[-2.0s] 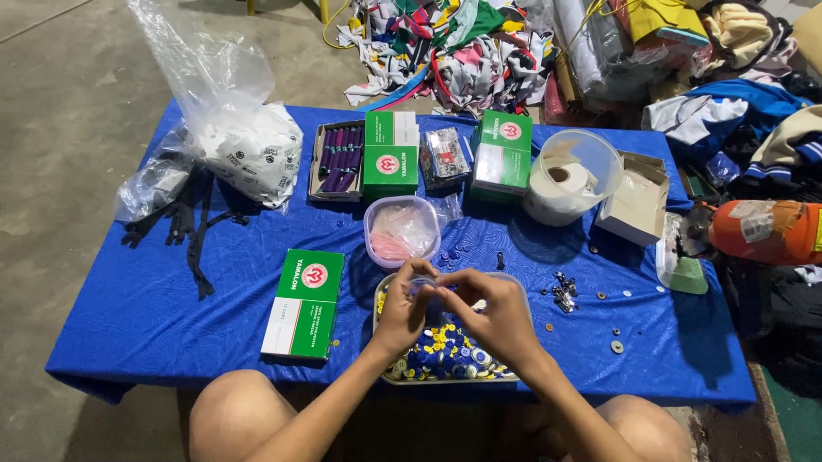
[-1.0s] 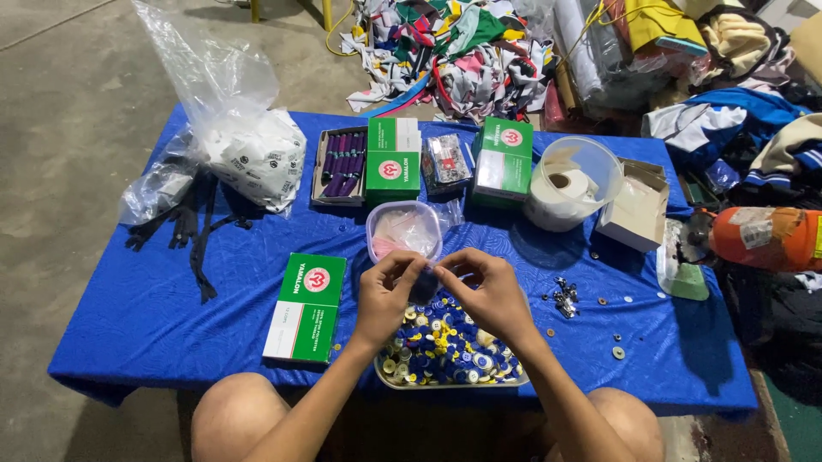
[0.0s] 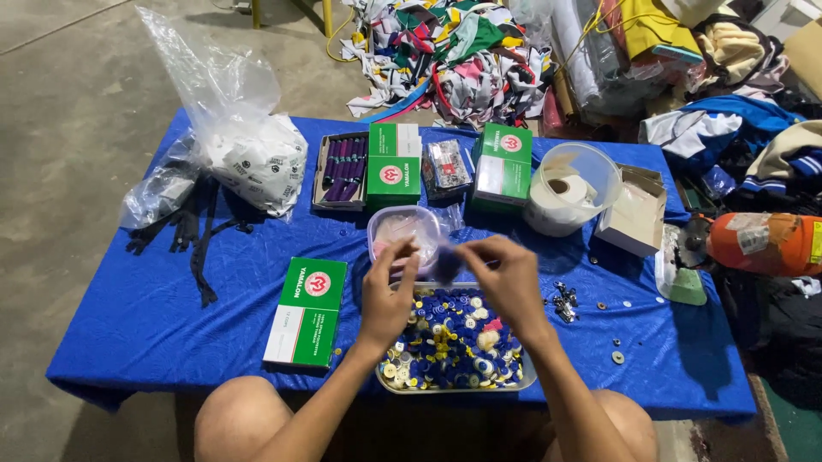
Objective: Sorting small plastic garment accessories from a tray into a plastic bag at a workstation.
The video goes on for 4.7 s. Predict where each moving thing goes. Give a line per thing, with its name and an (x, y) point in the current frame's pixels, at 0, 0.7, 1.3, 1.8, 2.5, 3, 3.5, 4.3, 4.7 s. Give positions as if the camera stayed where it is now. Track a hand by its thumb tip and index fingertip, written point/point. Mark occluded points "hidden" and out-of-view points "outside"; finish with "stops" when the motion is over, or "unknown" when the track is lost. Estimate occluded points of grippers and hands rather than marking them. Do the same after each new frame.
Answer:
small clear plastic zip bag: (446, 261) (430, 268) hidden hidden (444, 290) (441, 287) (454, 272) (450, 284) (438, 280)
left hand: (416, 259)/(418, 246) (430, 286)/(420, 265) (440, 284)/(431, 257) (433, 287)/(426, 264) (439, 278)/(454, 280) (448, 294)/(454, 272) (426, 265)/(437, 266) (435, 274)/(437, 268) (440, 281)/(442, 278)
right hand: (459, 250)/(459, 250) (435, 269)/(440, 266) (448, 263)/(438, 237) (435, 257)/(423, 244) (462, 324)/(459, 308) (451, 290)/(456, 288) (482, 267)/(483, 270) (475, 282)/(474, 277) (462, 278)/(459, 267)

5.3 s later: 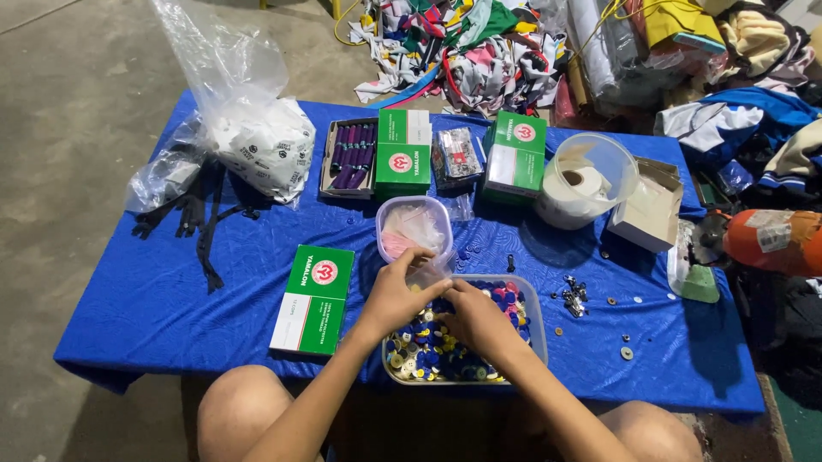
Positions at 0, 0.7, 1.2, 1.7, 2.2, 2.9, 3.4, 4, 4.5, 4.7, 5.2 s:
small clear plastic zip bag: (430, 272) (439, 289) (444, 291) (446, 292) (447, 292) (448, 293) (448, 292) (421, 270) (412, 268) (413, 269) (421, 270)
left hand: (452, 288)/(435, 256) (448, 305)/(442, 271) (457, 310)/(454, 275) (459, 309)/(456, 274) (459, 310)/(456, 274) (463, 311)/(459, 277) (466, 311)/(460, 276) (417, 246)/(441, 244) (403, 239)/(433, 246) (406, 239)/(434, 248) (440, 264)/(426, 256)
right hand: (441, 317)/(439, 295) (469, 294)/(462, 280) (475, 291)/(465, 276) (471, 289)/(462, 275) (474, 293)/(462, 275) (485, 289)/(465, 264) (476, 291)/(466, 263) (451, 310)/(441, 295) (432, 312)/(426, 297) (434, 310)/(429, 298) (436, 305)/(430, 299)

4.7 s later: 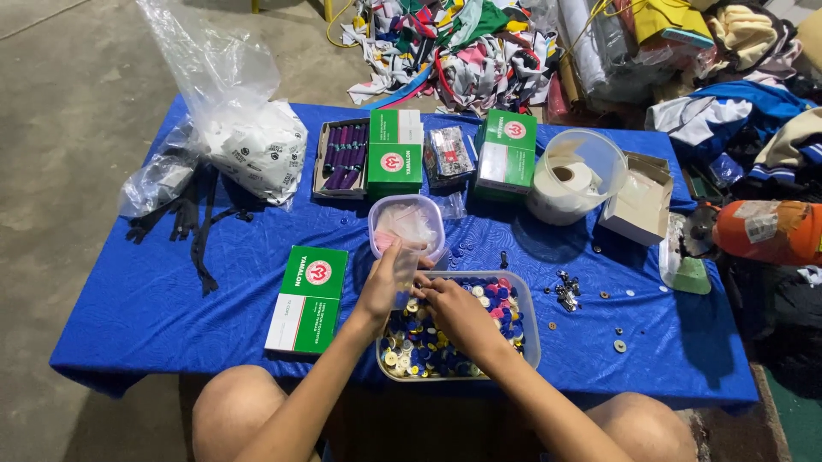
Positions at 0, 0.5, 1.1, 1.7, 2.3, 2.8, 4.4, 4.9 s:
small clear plastic zip bag: (406, 267) (414, 269) (419, 278) stops
left hand: (398, 238)/(427, 247) (432, 262)/(419, 255) (441, 287)/(441, 277) (440, 285)/(435, 267) (442, 284)/(434, 264) (444, 282)/(433, 263) (445, 273)/(449, 270) (444, 269)/(450, 267)
right hand: (428, 308)/(423, 297) (430, 303)/(425, 298) (440, 288)/(441, 277) (450, 287)/(442, 271) (442, 287)/(439, 272) (448, 284)/(444, 273) (453, 271)/(450, 261) unknown

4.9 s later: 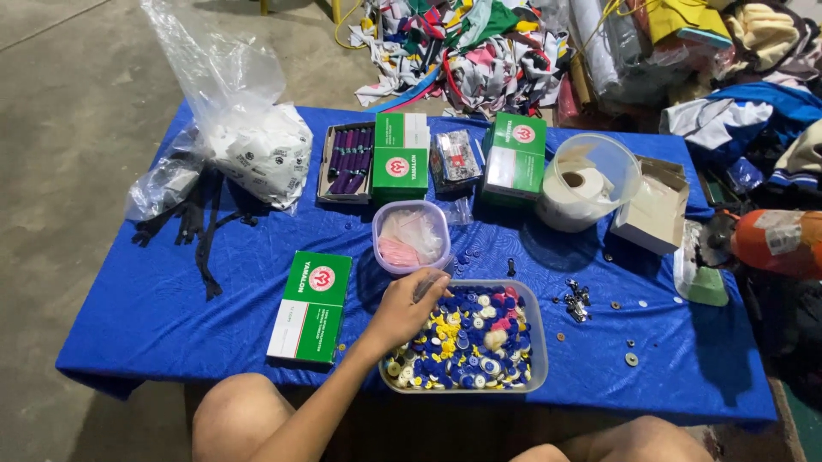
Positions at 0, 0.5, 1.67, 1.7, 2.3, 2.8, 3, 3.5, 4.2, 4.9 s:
small clear plastic zip bag: (425, 285) (424, 286) (436, 298) (436, 298) (435, 297) (431, 291) (429, 291) (427, 289) (430, 289) (429, 296)
left hand: (447, 280)/(454, 277) (448, 282)/(453, 279) (445, 310)/(448, 295) (444, 309)/(447, 295) (453, 306)/(451, 292) (455, 300)/(454, 292) (454, 299)/(455, 290) (458, 296)/(454, 287) (454, 299)/(453, 281) (445, 292)/(453, 279)

